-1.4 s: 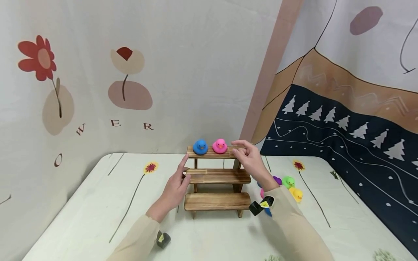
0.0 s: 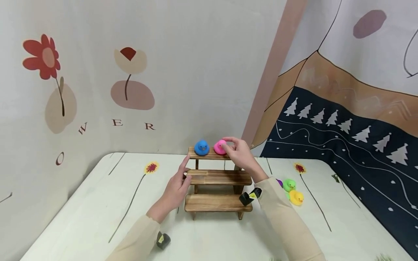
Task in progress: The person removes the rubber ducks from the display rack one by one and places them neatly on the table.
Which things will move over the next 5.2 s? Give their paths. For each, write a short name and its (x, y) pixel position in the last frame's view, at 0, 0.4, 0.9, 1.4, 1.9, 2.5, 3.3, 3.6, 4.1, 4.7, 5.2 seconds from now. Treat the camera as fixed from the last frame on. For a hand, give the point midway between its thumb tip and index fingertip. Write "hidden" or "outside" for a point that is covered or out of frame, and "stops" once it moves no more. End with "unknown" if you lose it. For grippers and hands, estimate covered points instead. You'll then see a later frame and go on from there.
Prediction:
pink rubber duck: (220, 148) (220, 148) (220, 149) (222, 152) (225, 154) (233, 159) (242, 166) (244, 168) (250, 174) (256, 178) (261, 181)
right hand: (215, 142) (214, 143) (214, 146) (217, 149) (221, 152) (229, 156) (238, 164) (240, 166) (246, 172) (251, 177) (257, 181)

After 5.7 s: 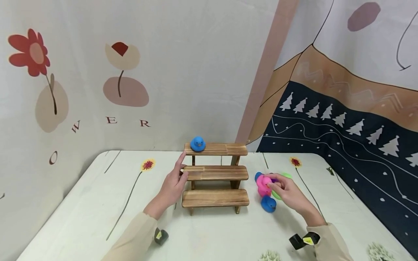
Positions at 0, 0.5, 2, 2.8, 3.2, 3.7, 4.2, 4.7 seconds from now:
pink rubber duck: (264, 183) (270, 188) (283, 203) stops
right hand: (260, 182) (267, 187) (281, 202) (280, 202) (281, 199) (272, 195) (262, 189) (250, 185)

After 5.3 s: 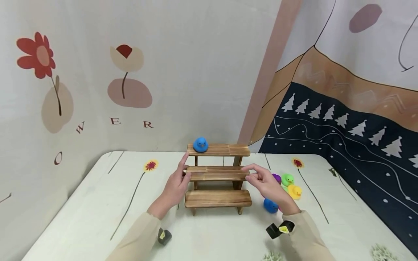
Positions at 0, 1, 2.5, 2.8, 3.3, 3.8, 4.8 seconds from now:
right hand: (237, 175) (226, 156) (208, 142) (201, 140) (197, 141) (197, 143) (203, 146)

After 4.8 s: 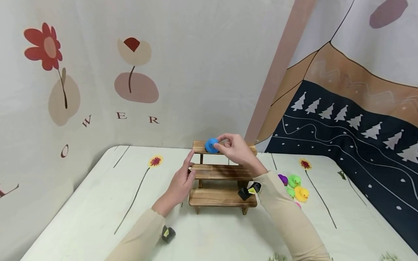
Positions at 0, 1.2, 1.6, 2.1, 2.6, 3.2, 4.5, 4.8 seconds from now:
blue rubber duck: (212, 146) (229, 151) (235, 152) (246, 155) (252, 158) (263, 164) (298, 190) (303, 196)
right hand: (208, 144) (227, 151) (233, 152) (244, 155) (253, 158) (263, 163) (299, 190) (304, 195)

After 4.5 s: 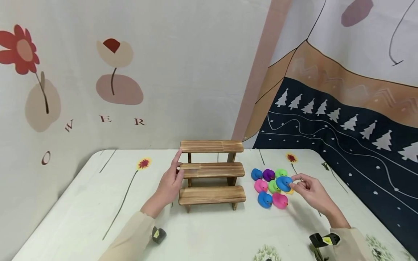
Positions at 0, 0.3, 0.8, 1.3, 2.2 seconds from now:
blue rubber duck: (284, 183) (289, 188) (295, 193) (296, 196) (295, 198)
right hand: (285, 183) (290, 187) (295, 192) (296, 196) (294, 197)

